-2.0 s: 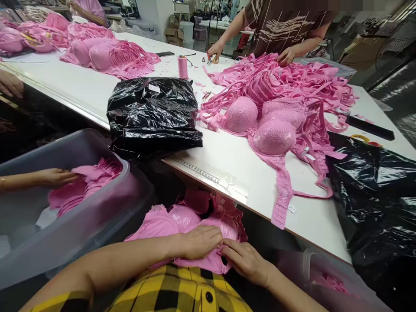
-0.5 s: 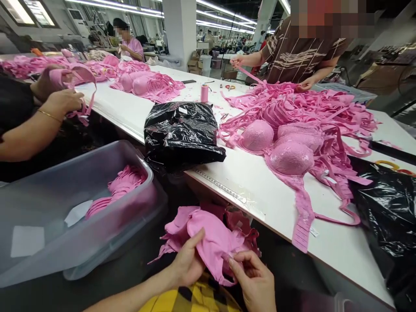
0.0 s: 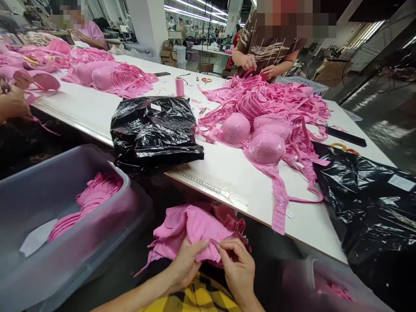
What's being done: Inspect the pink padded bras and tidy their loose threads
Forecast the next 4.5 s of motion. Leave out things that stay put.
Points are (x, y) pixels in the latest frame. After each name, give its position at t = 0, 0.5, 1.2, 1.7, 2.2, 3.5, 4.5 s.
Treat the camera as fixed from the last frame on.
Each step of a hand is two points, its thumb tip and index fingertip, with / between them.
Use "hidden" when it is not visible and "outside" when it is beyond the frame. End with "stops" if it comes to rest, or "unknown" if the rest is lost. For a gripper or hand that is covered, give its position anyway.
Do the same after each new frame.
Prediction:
right hand: (218, 245)/(218, 250) (217, 243)/(214, 248) (216, 242)/(217, 241) (216, 244)/(213, 242) (217, 242)/(214, 243) (211, 238)/(215, 242) (197, 236)/(201, 239)

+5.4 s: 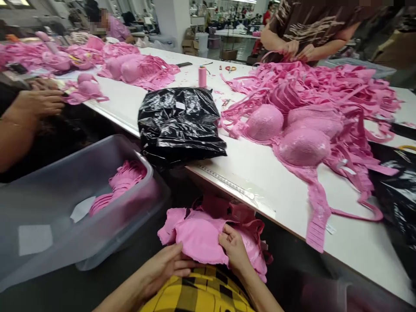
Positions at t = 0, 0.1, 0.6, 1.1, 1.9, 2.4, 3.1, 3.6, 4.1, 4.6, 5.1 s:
pink padded lace bra: (200, 237) (199, 241) (201, 239) (208, 242) (205, 268) (206, 269) (208, 265) (208, 259) (208, 257) (208, 266) (208, 268)
left hand: (186, 240)/(196, 249) (187, 237)/(199, 242) (203, 240)/(205, 231) (193, 249)/(191, 269) (214, 247)/(205, 244) (217, 263)/(210, 251) (210, 263)/(209, 250) (212, 248)/(213, 244) (207, 246)/(207, 240) (208, 238)/(196, 235) (210, 235)/(203, 234)
right hand: (215, 235)/(216, 236) (214, 239)/(214, 237) (222, 240)/(218, 234) (226, 245)/(221, 230) (223, 257)/(218, 244) (218, 257)/(213, 252) (224, 256)/(227, 266) (226, 252)/(233, 253) (229, 253)/(232, 253) (239, 258)/(242, 268) (233, 260)/(231, 260)

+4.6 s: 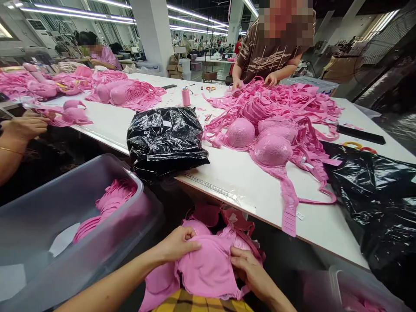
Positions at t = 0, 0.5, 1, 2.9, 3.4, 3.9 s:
pink padded lace bra: (200, 269) (201, 271) (210, 272) (211, 255) (211, 251) (211, 251)
left hand: (200, 243)/(189, 242) (202, 240)/(195, 240) (189, 294)/(191, 298) (204, 240)/(207, 227) (198, 206)/(198, 204) (191, 207)/(193, 207)
right hand: (229, 256)/(233, 267) (223, 259)/(224, 262) (247, 272)/(241, 251) (228, 247)/(225, 232) unknown

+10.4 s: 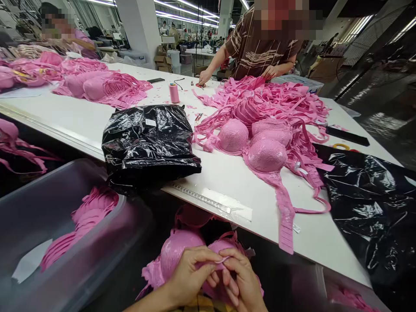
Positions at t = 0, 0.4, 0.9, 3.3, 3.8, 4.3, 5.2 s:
pink padded lace bra: (202, 217) (202, 217) (202, 217) (195, 223) (194, 219) (186, 217) (184, 218)
pink oval bra pad: (214, 263) (214, 262) (203, 261) hidden hidden hidden (177, 244)
left hand: (219, 261)/(224, 262) (208, 272)/(220, 266) (207, 263)/(207, 261) (173, 225)/(181, 222) (176, 226)/(183, 220) (172, 220)/(178, 218) (175, 249)/(179, 249)
right hand: (222, 259)/(218, 257) (217, 258)/(214, 255) (213, 268)/(211, 267) (183, 218)/(185, 221) unknown

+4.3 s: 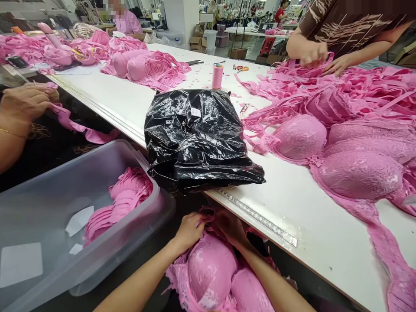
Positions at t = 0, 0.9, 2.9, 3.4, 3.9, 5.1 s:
pink padded lace bra: (221, 222) (235, 234) (225, 223) (226, 225) stops
left hand: (204, 220)/(210, 219) (224, 273)/(233, 279) (214, 223)/(216, 219) (211, 229)/(217, 230) (216, 223)/(219, 225) (217, 231)/(223, 233)
right hand: (217, 218)/(215, 218) (229, 271)/(233, 282) (217, 211)/(218, 211) (221, 219)/(221, 225) (218, 219)/(219, 226) (225, 229)/(222, 233)

